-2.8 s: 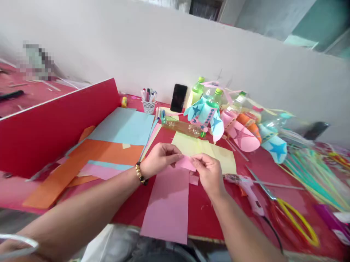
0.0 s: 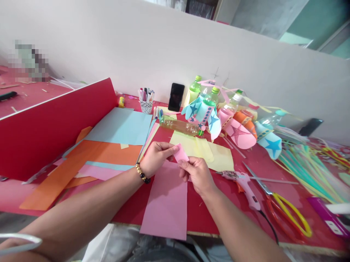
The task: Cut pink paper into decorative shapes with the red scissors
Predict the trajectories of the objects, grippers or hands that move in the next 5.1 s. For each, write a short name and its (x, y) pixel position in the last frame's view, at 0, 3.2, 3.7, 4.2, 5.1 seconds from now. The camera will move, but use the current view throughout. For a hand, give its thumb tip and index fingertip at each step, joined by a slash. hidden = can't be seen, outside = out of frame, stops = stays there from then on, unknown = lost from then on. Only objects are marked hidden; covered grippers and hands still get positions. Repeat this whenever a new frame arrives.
small folded pink paper piece: (180, 154) (171, 148) (171, 148) (171, 149) (172, 152)
scissors with red and yellow handles: (271, 196) hidden (192, 190) (192, 191) (189, 187)
left hand: (180, 148)/(181, 154) (172, 138)/(169, 149) stops

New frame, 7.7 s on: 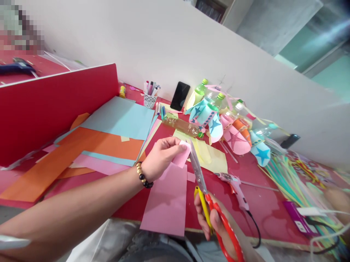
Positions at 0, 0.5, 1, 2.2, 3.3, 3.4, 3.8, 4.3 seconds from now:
small folded pink paper piece: (182, 155) (182, 156) (183, 158) (182, 170) (178, 180) stops
scissors with red and yellow handles: (204, 191) (206, 193) (209, 194) (222, 205) (226, 213) (228, 215) (229, 218) (227, 214)
left hand: (187, 144)/(182, 152) (189, 146)/(184, 155) (190, 149)/(186, 156) (190, 165)/(182, 167) (189, 178)/(180, 178) (188, 179)/(181, 178) stops

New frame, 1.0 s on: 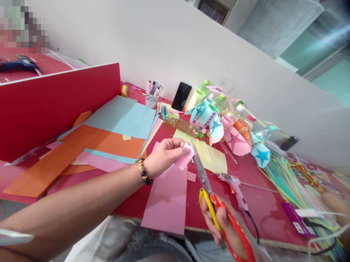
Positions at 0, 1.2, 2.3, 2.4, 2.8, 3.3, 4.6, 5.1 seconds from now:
small folded pink paper piece: (185, 157) (184, 169) (179, 179) (179, 179) (177, 181) stops
scissors with red and yellow handles: (209, 193) (222, 204) (226, 212) (228, 214) (229, 217) (227, 213) hidden (227, 213)
left hand: (192, 149)/(188, 155) (192, 165)/(183, 166) (190, 177)/(182, 177) (189, 178)/(182, 177) (189, 181)/(180, 180) stops
right hand: (221, 212)/(208, 218) (232, 225)/(229, 225) (226, 233)/(237, 233) (226, 231)/(238, 233) (233, 241)/(243, 239) (232, 232)/(232, 228) unknown

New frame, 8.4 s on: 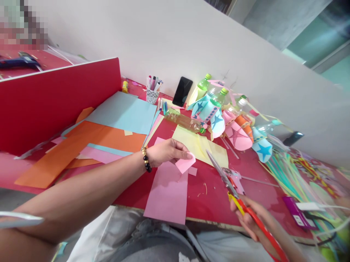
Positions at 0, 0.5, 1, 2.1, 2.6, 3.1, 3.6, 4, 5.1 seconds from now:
small folded pink paper piece: (185, 163) (187, 152) (187, 150) (191, 159) (192, 158) (192, 158) (191, 159) (189, 159) (179, 166)
scissors with red and yellow handles: (234, 193) (239, 201) (245, 210) (210, 193) (209, 192) (210, 192) (211, 193) (211, 194) (268, 206)
left hand: (194, 158)/(189, 159) (191, 147)/(186, 151) (189, 147)/(183, 147) (193, 154)/(186, 154) (192, 153)/(186, 153) (193, 154)/(186, 153) (191, 154)/(185, 154) (191, 153)/(185, 153) (181, 151)/(182, 148)

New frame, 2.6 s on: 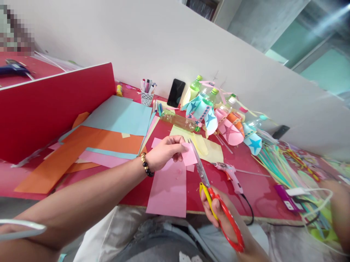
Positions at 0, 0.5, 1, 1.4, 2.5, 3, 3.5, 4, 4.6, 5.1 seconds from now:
small folded pink paper piece: (189, 154) (188, 154) (187, 155) (186, 155) (177, 164) (180, 163) (179, 160) (181, 160) (185, 154) (183, 140)
scissors with red and yellow handles: (206, 185) (207, 185) (208, 186) (208, 186) (261, 195) (260, 194) (255, 190) (256, 187) stops
left hand: (189, 150)/(183, 150) (189, 150)/(182, 150) (188, 150)/(182, 151) (187, 150)/(182, 150) (178, 149)/(179, 146) (183, 171)/(183, 157) (179, 161)/(181, 158) (182, 157)/(179, 158) (186, 146)/(178, 153) (186, 148)/(185, 131)
right hand: (214, 198)/(208, 204) (215, 198)/(208, 205) (215, 199)/(212, 207) (215, 202)/(211, 208) (259, 201)/(261, 206) (258, 199)/(263, 203) (254, 193)/(260, 196) (254, 197)/(258, 190) (196, 166)/(196, 163) (185, 143)/(184, 149)

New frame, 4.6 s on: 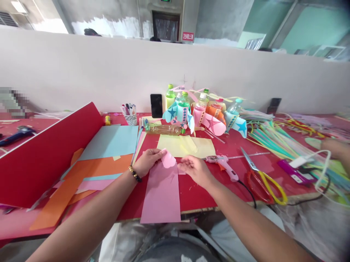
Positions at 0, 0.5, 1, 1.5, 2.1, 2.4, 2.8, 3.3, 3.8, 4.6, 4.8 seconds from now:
small folded pink paper piece: (168, 159) (163, 147) (158, 148) (158, 148) (159, 147) (158, 148) (170, 141) stops
large pink paper sheet: (162, 191) (162, 191) (162, 191) (162, 191) (162, 191) (162, 191) (162, 191) (162, 191) (167, 184) (168, 182) (160, 190)
pink paper strip: (150, 156) (150, 156) (150, 156) (150, 156) (150, 156) (150, 156) (150, 156) (150, 156) (150, 156) (152, 150) (152, 146)
left hand: (166, 152)/(162, 160) (163, 154)/(164, 139) (162, 149)/(159, 142) (162, 149)/(159, 144) (159, 146)/(160, 145) (161, 148)/(160, 148) (158, 145)/(156, 141) (163, 159)/(162, 154) (170, 166)/(168, 160) (148, 147)/(149, 149) (148, 143)/(148, 144)
right hand: (179, 167)/(181, 165) (165, 149)/(167, 154) (166, 154)/(170, 155) (166, 150)/(171, 154) (169, 149)/(171, 150) (168, 149)/(170, 151) (179, 143)/(180, 145) (181, 158)/(184, 154) (183, 175)/(184, 176) (172, 211)/(171, 184) (167, 221)/(163, 190)

